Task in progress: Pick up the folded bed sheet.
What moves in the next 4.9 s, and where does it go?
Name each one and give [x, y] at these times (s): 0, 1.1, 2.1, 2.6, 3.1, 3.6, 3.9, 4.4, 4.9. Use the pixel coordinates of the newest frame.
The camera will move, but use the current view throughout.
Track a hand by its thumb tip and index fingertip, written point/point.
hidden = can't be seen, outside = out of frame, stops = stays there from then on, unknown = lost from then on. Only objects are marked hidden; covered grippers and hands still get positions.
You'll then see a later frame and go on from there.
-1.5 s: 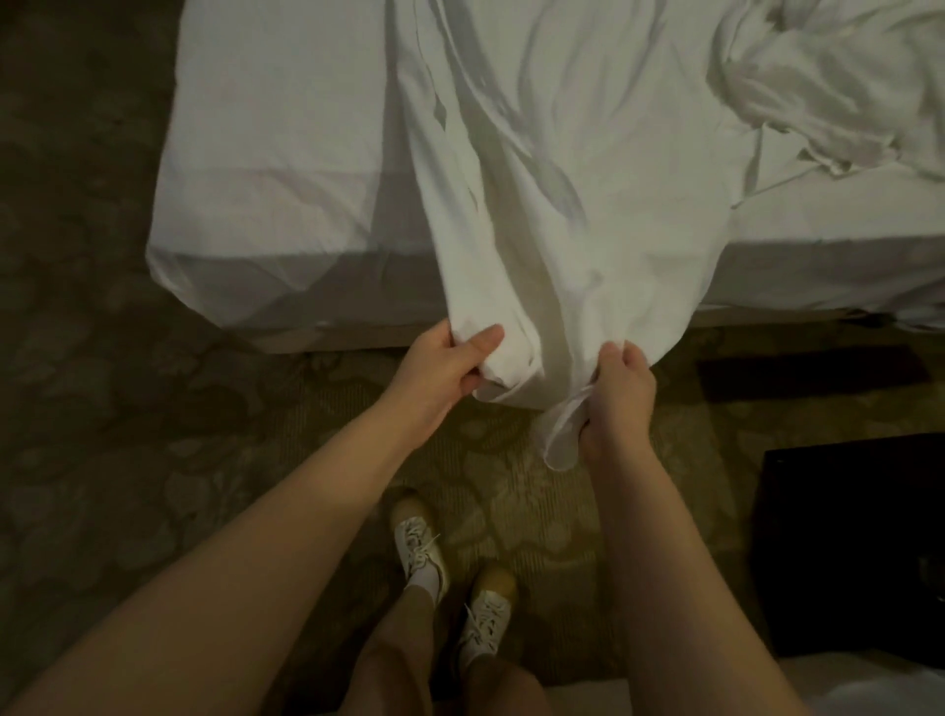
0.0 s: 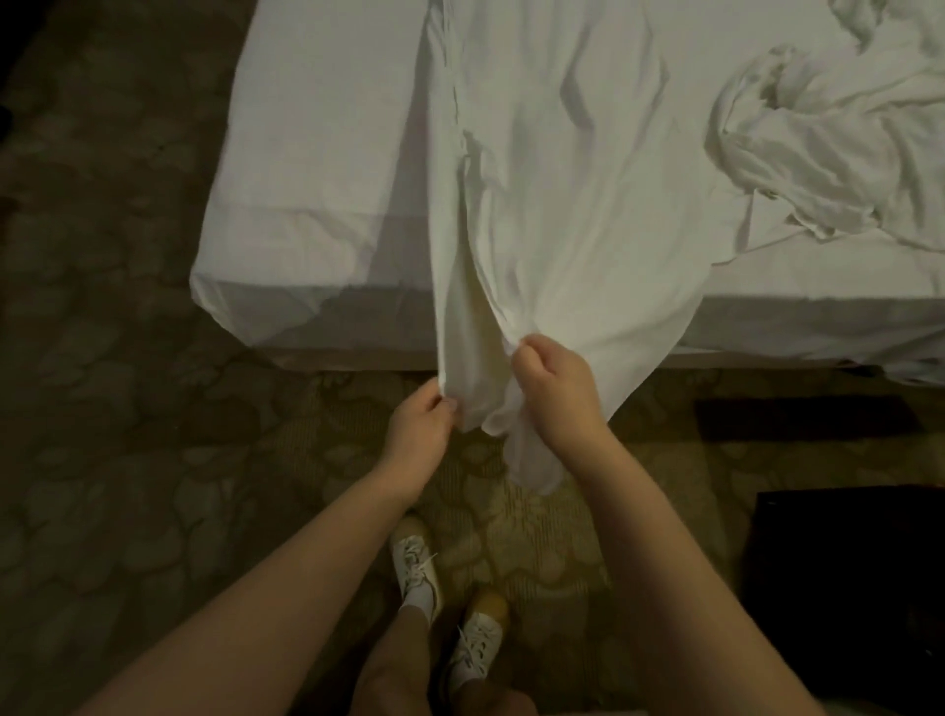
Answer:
folded white bed sheet: [558, 199] [554, 189] [578, 172] [577, 155] [579, 164] [579, 158] [587, 164] [597, 157] [614, 149]
left hand: [459, 392]/[478, 379] [458, 343]/[459, 312] [429, 333]/[453, 332] [547, 323]/[545, 321] [556, 306]/[548, 307] [555, 288]/[525, 275] [540, 288]/[513, 281] [528, 247]/[514, 249] [579, 213]/[561, 217]
right hand: [519, 349]/[528, 375] [553, 359]/[502, 344] [586, 311]/[632, 316] [584, 313]/[636, 321] [574, 318]/[603, 327] [661, 354]/[665, 374] [746, 280]/[720, 283] [732, 367]/[711, 386] [713, 415]/[758, 404]

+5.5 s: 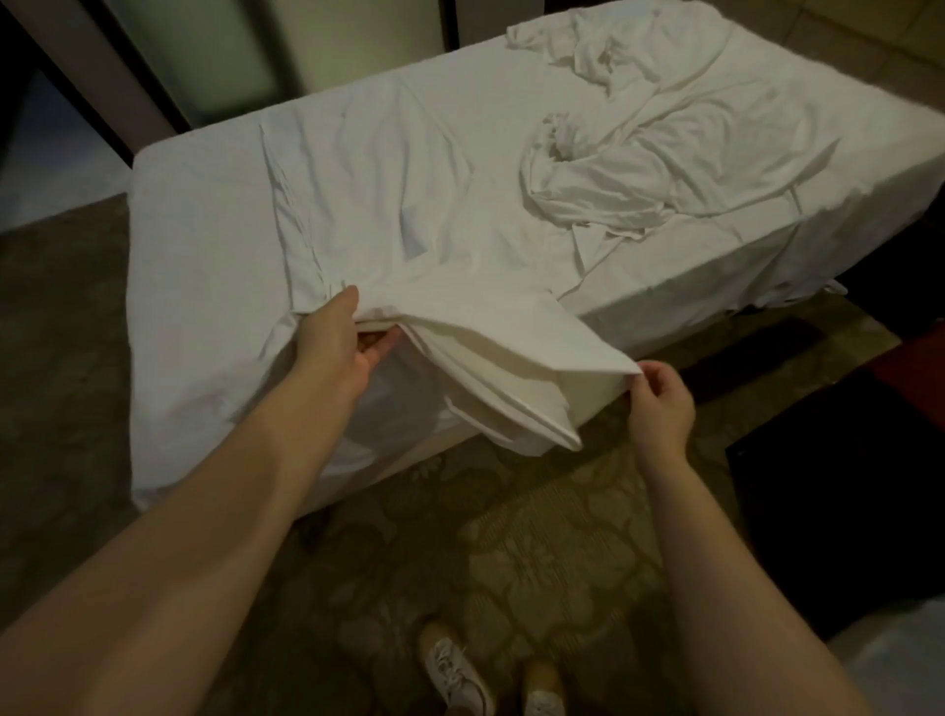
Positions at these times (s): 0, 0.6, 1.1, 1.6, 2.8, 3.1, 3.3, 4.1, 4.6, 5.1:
folded white bed sheet: [406, 266] [415, 272] [411, 277] [387, 279] [379, 300] [394, 302] [397, 301] [397, 282] [387, 250] [397, 358]
left hand: [359, 290]/[371, 289] [388, 337]/[399, 341] [390, 353]/[399, 359] [379, 403]/[363, 403] [250, 350]/[247, 345] [347, 554]/[351, 560] [419, 506]/[465, 509] [344, 395]/[335, 391] [304, 394]/[278, 382] [302, 559]/[281, 544]
right hand: [635, 367]/[625, 366] [583, 441]/[574, 436] [544, 442]/[510, 457] [538, 367]/[506, 370] [559, 356]/[534, 388] [520, 390]/[497, 395] [513, 385]/[495, 388] [548, 340]/[582, 332] [567, 329]/[579, 306] [622, 484]/[639, 419]

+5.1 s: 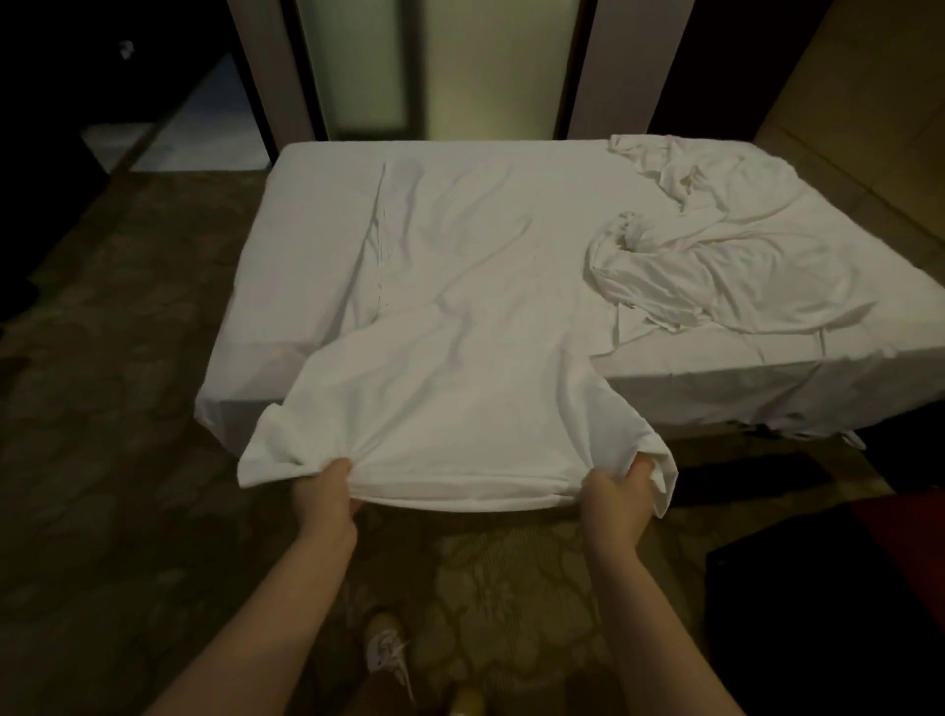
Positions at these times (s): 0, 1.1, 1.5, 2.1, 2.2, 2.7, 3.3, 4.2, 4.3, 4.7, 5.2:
folded white bed sheet: [465, 340] [454, 181] [460, 168] [459, 214] [458, 214] [454, 214] [451, 224] [455, 237] [459, 234] [458, 238] [461, 202]
left hand: [350, 459]/[334, 448] [392, 135]/[376, 132] [406, 98]/[394, 110] [428, 186]/[416, 186] [421, 180]/[410, 174] [401, 158]/[400, 165] [441, 226]/[441, 222] [411, 308]/[414, 306] [407, 302]/[410, 303] [413, 287]/[407, 290] [413, 186]/[398, 216]
right hand: [599, 482]/[626, 443] [537, 140]/[566, 117] [506, 103]/[526, 92] [505, 183]/[516, 177] [512, 179]/[522, 167] [514, 157]/[516, 162] [457, 209]/[458, 202] [517, 313]/[508, 304] [524, 304]/[513, 302] [526, 291]/[532, 298] [517, 212]/[539, 223]

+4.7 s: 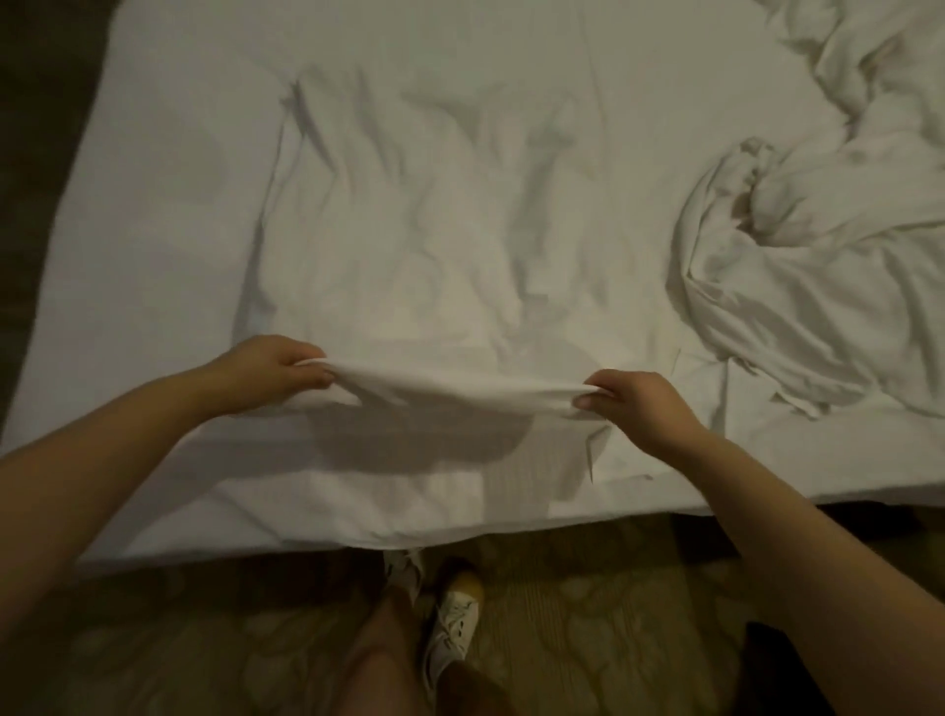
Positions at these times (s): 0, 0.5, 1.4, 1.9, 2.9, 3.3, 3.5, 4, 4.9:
folded white bed sheet: [436, 266] [438, 257] [438, 250] [523, 85] [540, 187] [572, 154] [565, 200] [548, 235] [560, 194]
left hand: [340, 378]/[326, 390] [275, 212]/[261, 269] [374, 228]/[357, 205] [511, 15]/[493, 35] [475, 207]/[485, 206] [569, 3]/outside [571, 106]/[572, 69] [560, 147]/[553, 125] [479, 134]/[471, 137]
right hand: [573, 395]/[584, 403] [582, 257]/[633, 280] [547, 233]/[607, 210] outside [607, 175]/[550, 162] [685, 42]/[670, 26] [616, 86]/[641, 49] [580, 155]/[600, 137] [659, 166]/[667, 160]

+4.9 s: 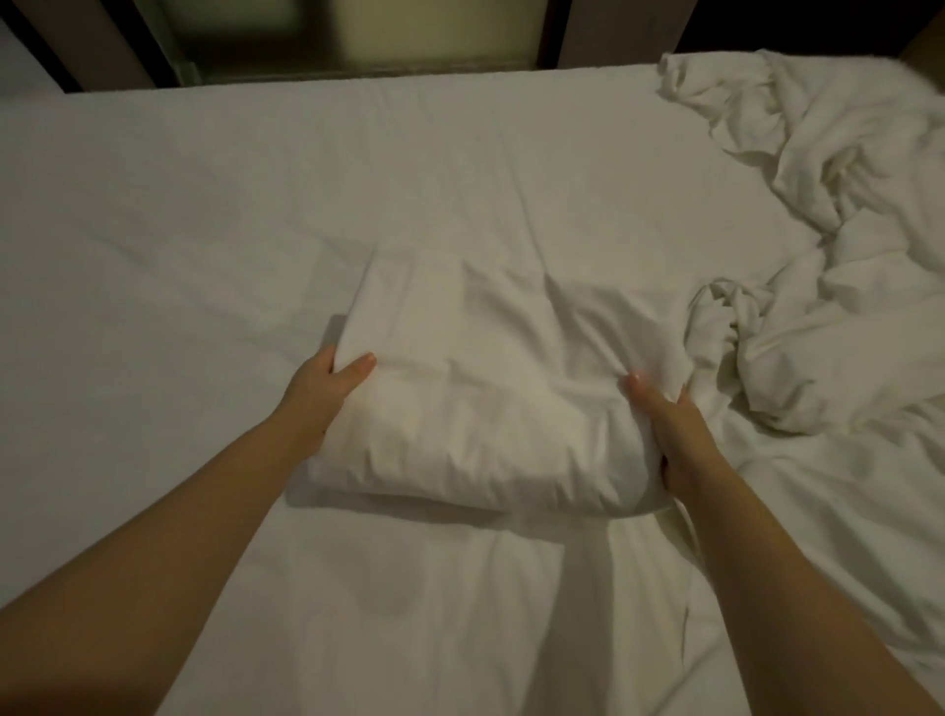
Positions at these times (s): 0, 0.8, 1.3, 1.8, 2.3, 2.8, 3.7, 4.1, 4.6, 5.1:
folded white bed sheet: [499, 387] [499, 402] outside outside outside stops
crumpled white bed sheet: [834, 332] [834, 332] [834, 332] [834, 332] outside outside outside outside outside outside
left hand: [373, 351]/[368, 343] [391, 354]/[380, 373] outside outside outside outside unknown
right hand: [623, 376]/[631, 359] [629, 387]/[612, 409] outside outside outside outside unknown

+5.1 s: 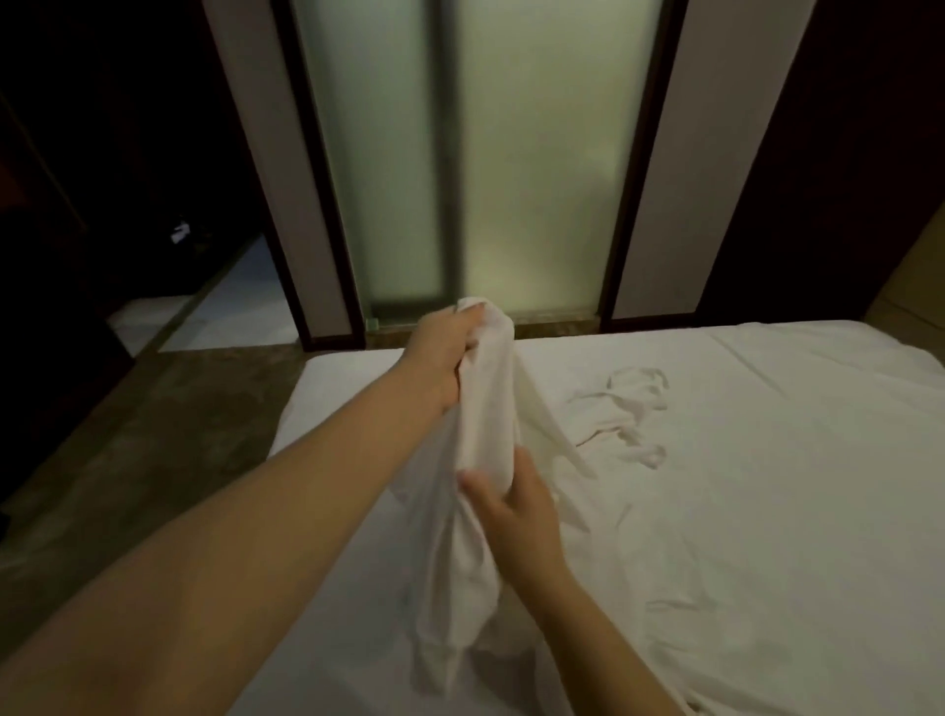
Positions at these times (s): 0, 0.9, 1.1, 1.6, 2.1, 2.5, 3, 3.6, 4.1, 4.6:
crumpled white bed sheet: [502, 502] outside outside outside hidden outside hidden hidden hidden outside
left hand: [486, 311]/[492, 313] [166, 606]/[230, 598] [132, 611]/[129, 532] outside unknown
right hand: [453, 470]/[470, 459] outside outside unknown

